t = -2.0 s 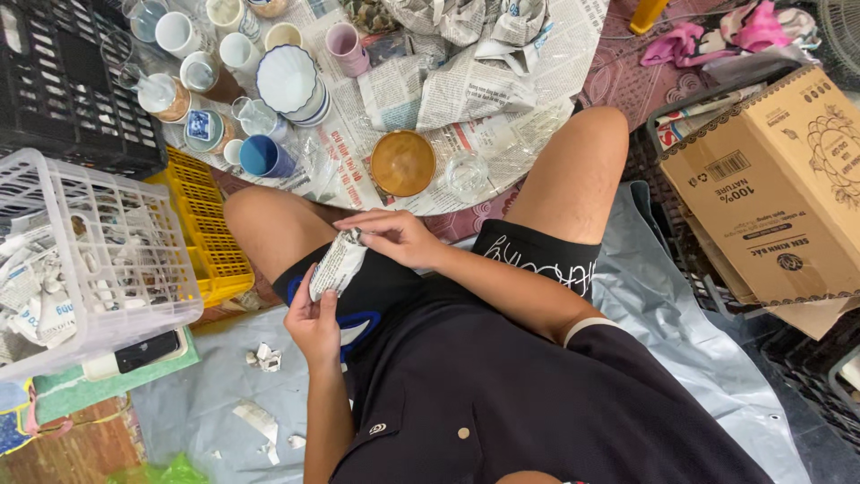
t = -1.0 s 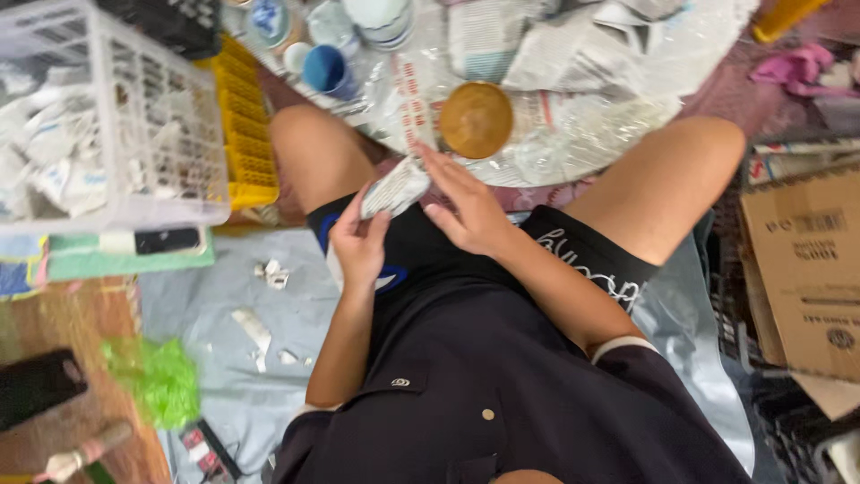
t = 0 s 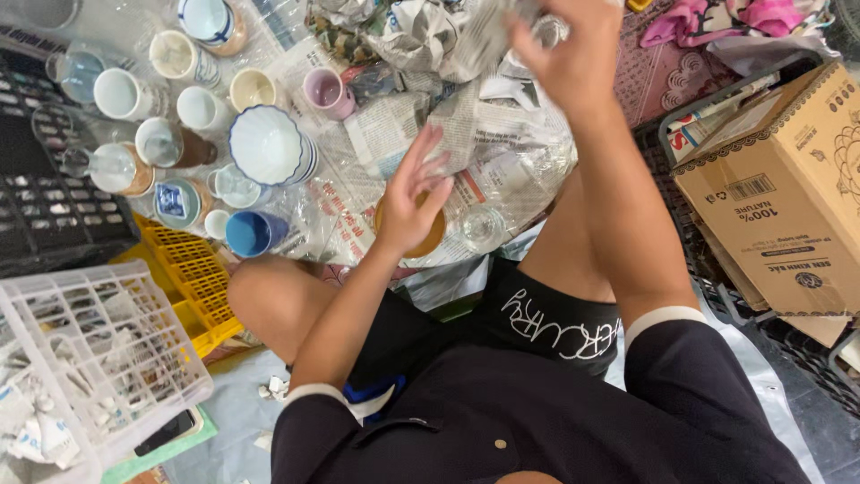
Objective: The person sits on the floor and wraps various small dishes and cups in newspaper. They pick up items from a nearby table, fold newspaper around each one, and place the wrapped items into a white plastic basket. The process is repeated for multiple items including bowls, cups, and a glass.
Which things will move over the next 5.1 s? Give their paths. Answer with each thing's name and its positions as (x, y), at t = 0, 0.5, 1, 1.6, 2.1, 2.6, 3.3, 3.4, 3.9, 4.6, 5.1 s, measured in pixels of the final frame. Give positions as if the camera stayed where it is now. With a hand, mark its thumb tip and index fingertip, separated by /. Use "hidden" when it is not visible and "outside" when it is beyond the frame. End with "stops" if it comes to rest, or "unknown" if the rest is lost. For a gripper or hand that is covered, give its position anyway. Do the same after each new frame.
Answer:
newspaper sheet with a light blue panel: hidden hidden hidden hidden hidden (75, 386) (6, 396) outside (272, 414) (395, 290) (412, 308)
left hand: (447, 183)/(423, 130) (464, 200)/(465, 170) (451, 208)/(459, 195) (302, 408)/(301, 404) outside (89, 412)/(63, 376) (9, 404)/(13, 409) outside (230, 410)/(226, 393) (379, 298)/(377, 280) (418, 342)/(392, 308)

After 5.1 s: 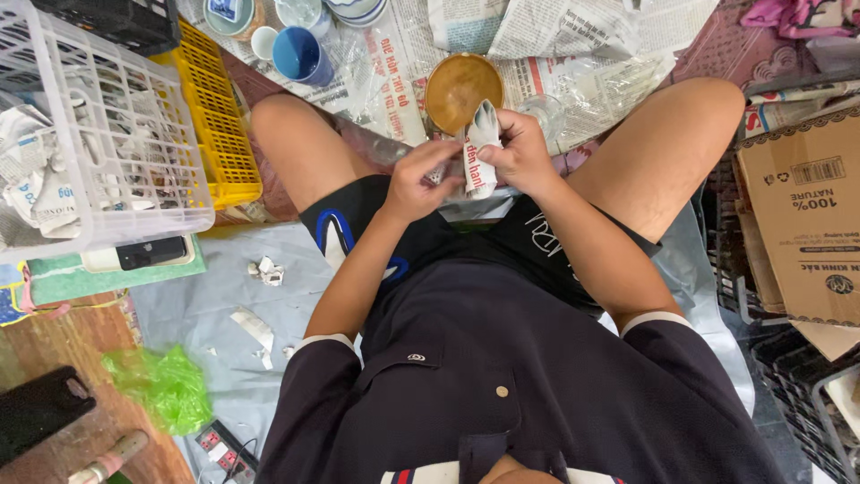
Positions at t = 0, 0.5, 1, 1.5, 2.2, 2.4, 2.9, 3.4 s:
newspaper sheet with a light blue panel: (477, 151) (455, 152) (424, 129) (423, 149) (431, 145) (410, 123) (339, 212) (348, 230)
left hand: (470, 187)/(462, 137) (425, 140)/(433, 132) (378, 137)/(383, 133) (457, 186)/(457, 182) (425, 178)/(425, 173) (359, 168)/(357, 153) (289, 256)/(273, 256) (345, 221)/(307, 199)
right hand: (480, 150)/(478, 137) (501, 150)/(501, 148) (466, 143)/(471, 121) (482, 168)/(467, 114) (481, 172)/(477, 153) (490, 129)/(499, 118) (437, 191)/(425, 181) (419, 225)/(410, 222)

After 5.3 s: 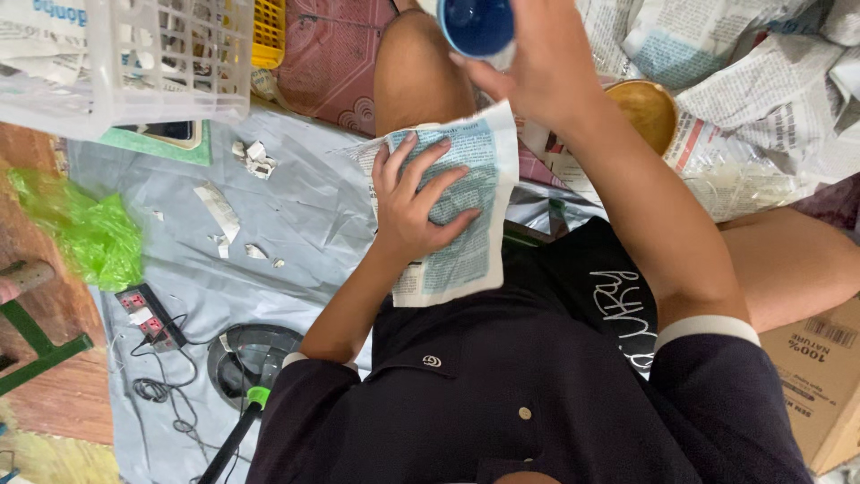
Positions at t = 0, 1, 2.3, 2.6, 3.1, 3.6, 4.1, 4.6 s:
newspaper sheet with a light blue panel: (453, 208) (456, 241) (439, 239) (442, 243) (445, 251) (463, 244) (418, 230) (417, 218)
two-tone blue ceramic cup: (478, 27) (437, 141) (444, 140) (442, 141) (443, 152) (449, 152) (413, 119) (420, 114)
left hand: (476, 209)/(462, 172) (457, 242)/(463, 223) (443, 204)/(418, 124) (446, 196)/(424, 123) (446, 207)/(431, 136) (454, 200)/(435, 143) (431, 187)/(409, 107) (424, 168)/(412, 106)
right hand: (468, 58)/outside (453, 196)/(470, 128) (466, 180)/(449, 144) (462, 177)/(446, 147) (458, 212)/(459, 129) (465, 208)/(486, 95) (440, 174)/(445, 158) (444, 169)/(461, 147)

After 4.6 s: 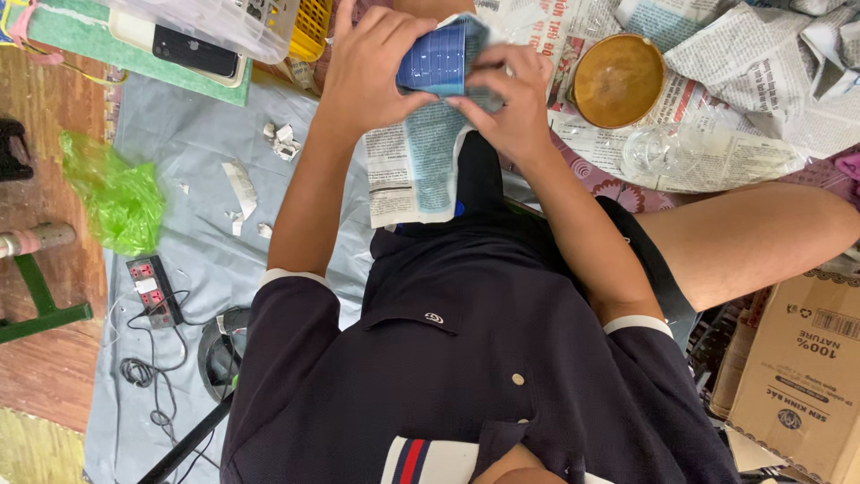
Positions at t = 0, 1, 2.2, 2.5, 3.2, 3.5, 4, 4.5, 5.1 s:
newspaper sheet with a light blue panel: (422, 148) (427, 136) (435, 138) (436, 135) (440, 134) (440, 130) (446, 140) (448, 146) (457, 118)
two-tone blue ceramic cup: (434, 62) (432, 58) (438, 63) (442, 72) (447, 84) (446, 88) (450, 109) hidden hidden
left hand: (433, 101)/(428, 29) (423, 82)/(428, 19) (437, 96)/(433, 28) (434, 105)/(434, 48) (437, 106)/(432, 63) (432, 95)/(425, 71) (436, 101)/(440, 54) (447, 125)/(446, 76) (438, 122)/(442, 47)
right hand: (450, 105)/(467, 80) (435, 99)/(453, 52) (455, 96)/(469, 51) (463, 99)/(474, 40) (468, 107)/(459, 66) (464, 110)/(455, 71) (466, 125)/(463, 98) (468, 145)/(474, 126) (477, 110)/(518, 39)

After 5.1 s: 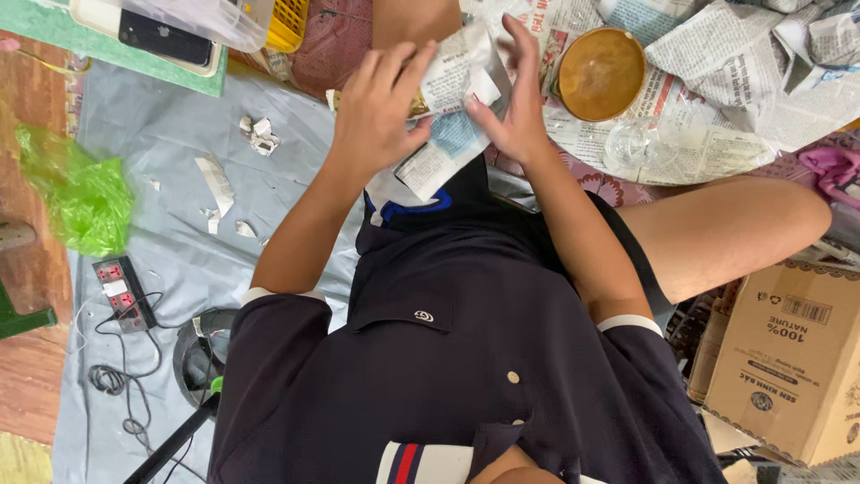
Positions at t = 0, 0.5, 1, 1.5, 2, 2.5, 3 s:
newspaper sheet with a light blue panel: (446, 114) (428, 82) (421, 66) (385, 72) (403, 117) (422, 144) (444, 145)
two-tone blue ceramic cup: hidden (440, 70) (418, 18) outside (428, 84) (434, 94) (435, 95)
left hand: (427, 119)/(431, 43) (415, 80)/(400, 11) (402, 2)/outside (405, 0)/(409, 7) (396, 73)/(402, 62) (426, 100)/(419, 89) (436, 127)/(426, 70)
right hand: (466, 106)/(505, 35) (447, 92)/(481, 43) (431, 31)/(435, 14) (443, 38)/(457, 28) (461, 120)/(469, 103) (467, 133)/(484, 116) (465, 130)/(471, 105)

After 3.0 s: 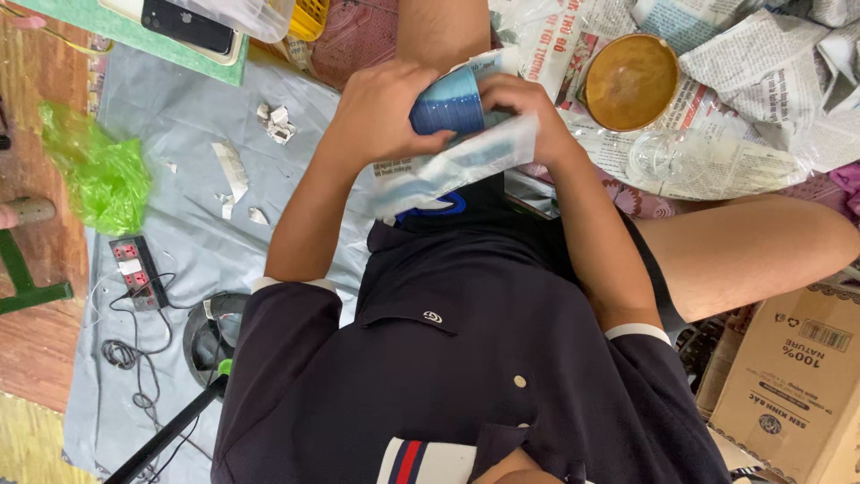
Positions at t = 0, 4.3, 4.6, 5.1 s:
newspaper sheet with a light blue panel: (454, 156) (442, 85) (453, 94) (441, 103)
left hand: (447, 138)/(439, 80) (435, 79)/(440, 17) (435, 91)/(443, 45) (436, 95)/(440, 58)
right hand: (476, 141)/(484, 116) (473, 83)/(466, 22) (472, 98)/(464, 29) (475, 96)/(469, 32)

